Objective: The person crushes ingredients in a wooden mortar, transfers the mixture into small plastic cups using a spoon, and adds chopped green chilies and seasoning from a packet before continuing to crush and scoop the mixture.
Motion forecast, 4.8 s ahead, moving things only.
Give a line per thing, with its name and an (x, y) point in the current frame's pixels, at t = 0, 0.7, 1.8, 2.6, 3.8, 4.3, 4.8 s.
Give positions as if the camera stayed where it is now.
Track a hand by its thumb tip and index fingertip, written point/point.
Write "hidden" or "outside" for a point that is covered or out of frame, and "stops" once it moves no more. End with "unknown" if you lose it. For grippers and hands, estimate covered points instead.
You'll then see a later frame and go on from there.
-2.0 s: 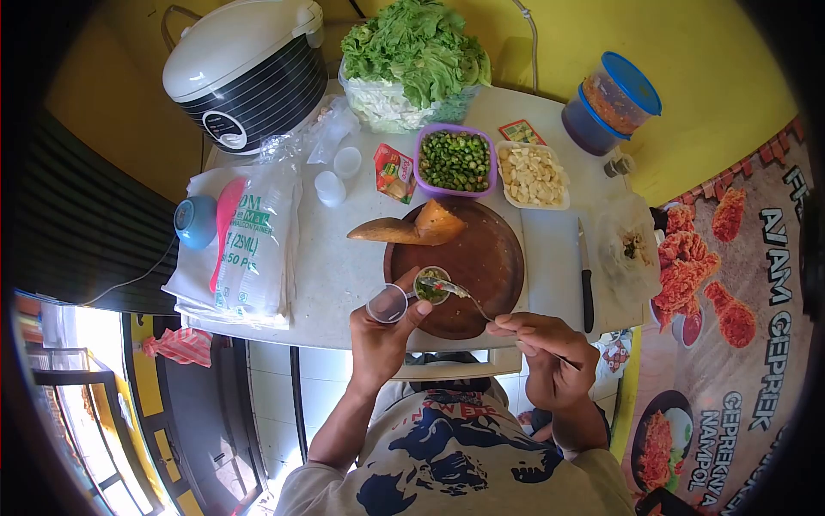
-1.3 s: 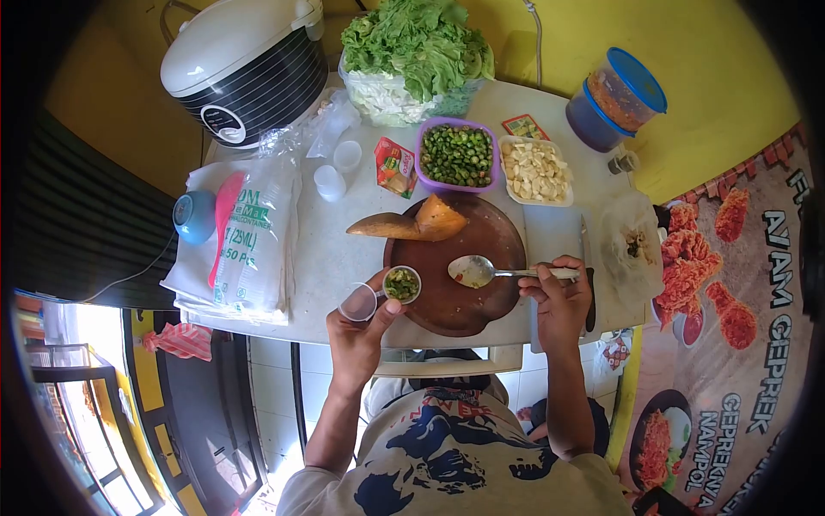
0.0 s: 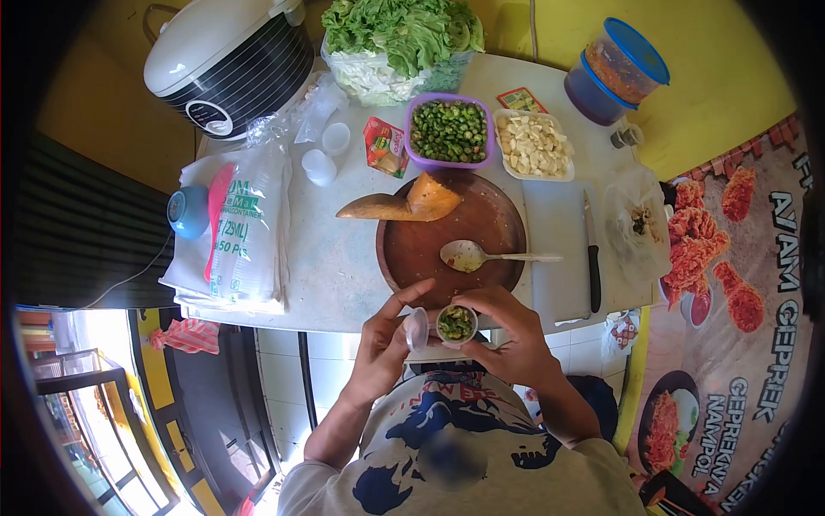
small clear plastic cup with hinged lid: (456, 324) (449, 328) (451, 326) (452, 327) (312, 208) (304, 200) (304, 200)
left hand: (429, 327)/(427, 281) (447, 327)/(434, 285) (451, 330)/(450, 304) (455, 344)/(456, 295) (317, 225)/(304, 194) (314, 218)/(294, 182) (364, 241)/(351, 219)
right hand: (458, 344)/(458, 301) (461, 317)/(446, 300) (454, 335)/(447, 306) (459, 324)/(455, 306) (515, 302)/(503, 302) (551, 277)/(535, 270) (555, 252)/(547, 256)

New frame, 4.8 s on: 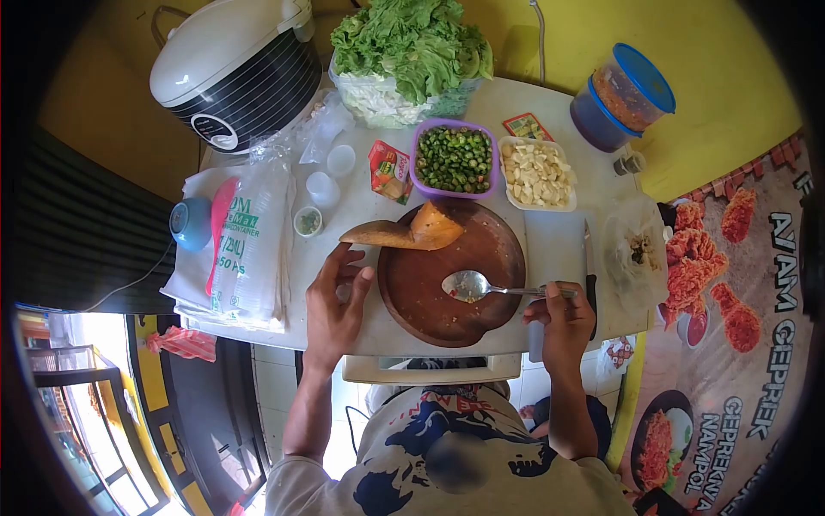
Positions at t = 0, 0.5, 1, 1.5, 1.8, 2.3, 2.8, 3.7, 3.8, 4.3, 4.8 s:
metal spoon: (498, 289) (548, 189) (509, 137) (501, 141) (500, 145) (500, 149) (503, 153) (513, 193) (513, 215) (498, 256) (501, 273)
left hand: (366, 269)/(354, 245) (362, 232)/(360, 229) (354, 227)/(356, 233) stops
right hand: (553, 284)/(545, 287) (602, 192)/(591, 187) (539, 121)/(530, 125) (524, 120)/(517, 129) (523, 124)/(516, 131) (523, 132)/(515, 139) (536, 133)/(525, 137) (565, 169)/(552, 171) (567, 189)/(553, 191) (546, 240)/(533, 240) (541, 285)/(526, 282)

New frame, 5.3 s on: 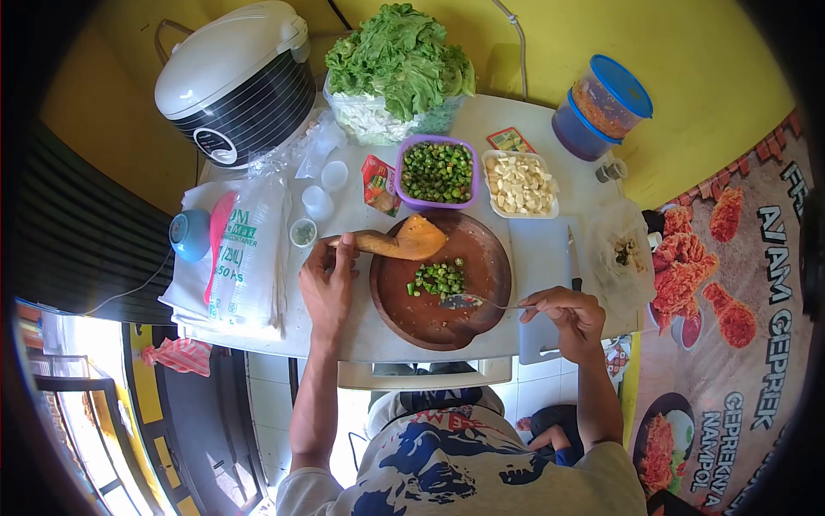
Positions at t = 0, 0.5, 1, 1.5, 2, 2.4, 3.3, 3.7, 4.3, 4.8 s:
metal spoon: (498, 306) (458, 300) (508, 160) (496, 170) (500, 183) (506, 254) (500, 276) (508, 279) (585, 203) (572, 201)
right hand: (545, 307)/(537, 304) (504, 309)/(492, 299) (546, 170)/(535, 160) (538, 154)/(529, 155) (556, 168)/(547, 167) (563, 243)/(551, 239) (539, 292)/(530, 282) (550, 294)/(542, 283) (625, 199)/(614, 198) (611, 199)/(602, 198)

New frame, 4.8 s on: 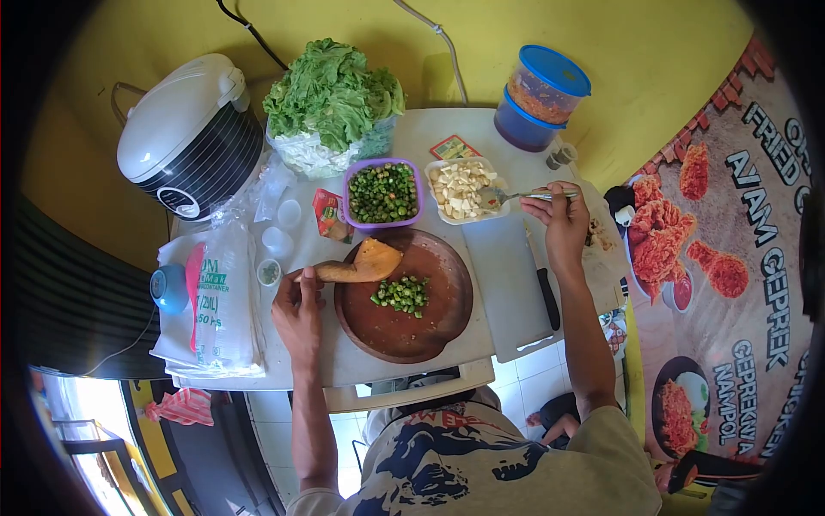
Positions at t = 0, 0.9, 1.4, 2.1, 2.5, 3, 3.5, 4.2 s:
metal spoon: (518, 195) (518, 193) (525, 193) (455, 282) (472, 267) (463, 285) stops
left hand: (306, 268)/(311, 273) (306, 268)/(310, 273) (306, 269)/(310, 273) (307, 268)/(309, 274) (308, 269)/(309, 273) (308, 253)/(308, 249) (327, 242)/(326, 232) (332, 234)/(323, 223)
right hand: (557, 184)/(549, 185) (559, 189)/(550, 190) (570, 190)/(560, 191) (499, 281)/(485, 276) (515, 263)/(505, 258) (498, 294)/(499, 284) (499, 306)/(497, 300) (497, 302)/(494, 295)

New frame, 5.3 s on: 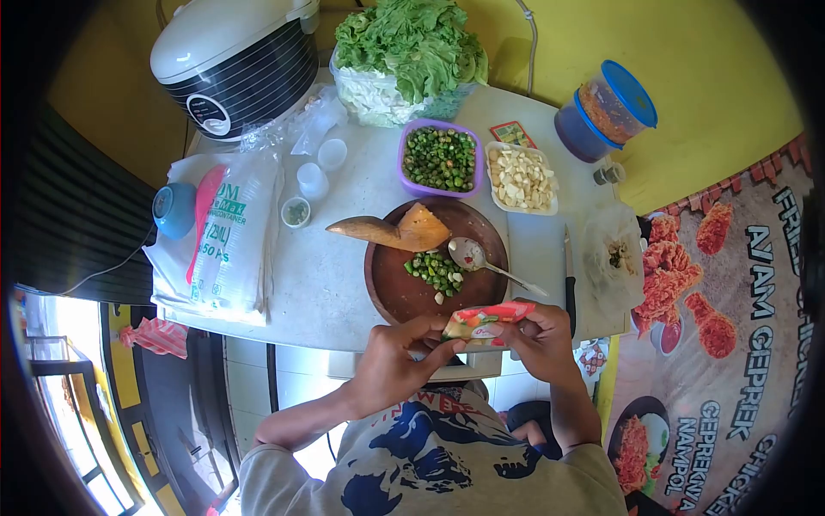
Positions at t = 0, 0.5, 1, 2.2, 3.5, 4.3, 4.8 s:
red seasoning packet: (487, 324) (472, 284) (466, 281) (477, 281) (477, 284) (477, 288) (490, 302)
left hand: (458, 343)/(454, 326) (460, 319)/(477, 321) (456, 317)/(474, 320) (464, 312)/(482, 316) (465, 315)/(481, 320) (464, 316)/(480, 322) (456, 332)/(461, 330)
right hand: (489, 330)/(484, 313) (478, 272)/(478, 285) (474, 270)/(479, 288) (488, 267)/(491, 285) (490, 272)/(494, 292) (490, 276)/(494, 295) (505, 279)/(505, 279)

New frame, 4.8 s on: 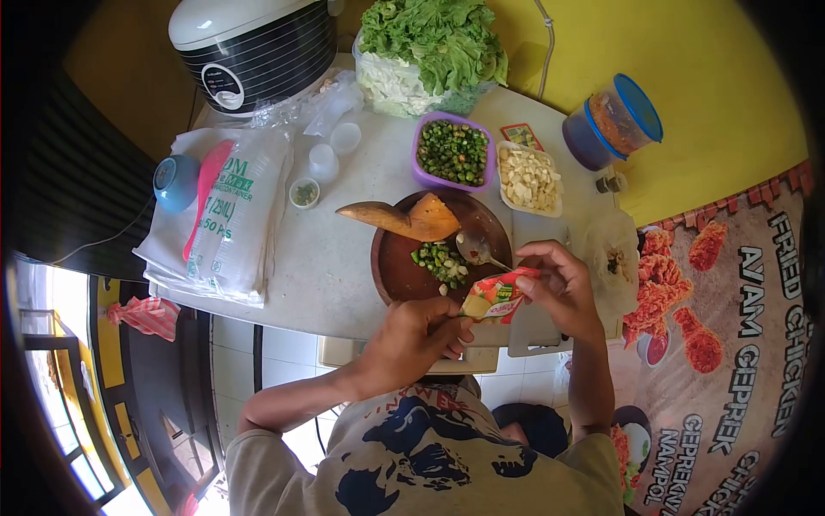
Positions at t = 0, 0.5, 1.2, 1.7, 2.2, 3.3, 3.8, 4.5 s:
metal spoon: (495, 262) (495, 262) (495, 262) (495, 262) (531, 267) (523, 295) (417, 321) (381, 295)
red seasoning packet: (498, 295) (471, 277) (408, 148) stops
curved wooden pestle: (404, 221) (404, 221) (404, 221) (404, 221) (404, 221) (404, 221) (404, 221) (519, 245)
left hand: (462, 323)/(467, 322) (438, 303)/(433, 253) (356, 269)/(353, 253) (356, 268)/(357, 256) (381, 275)/(382, 266) (506, 313)/(514, 306) (418, 345)/(425, 345) (362, 319)/(365, 310)
right hand: (514, 273)/(513, 274) (514, 279)/(513, 272) (412, 137)/(426, 149) (520, 244)/(526, 235) (532, 295)/(534, 290) (506, 319)/(513, 317) (402, 212)/(402, 180) (518, 254)/(546, 233)

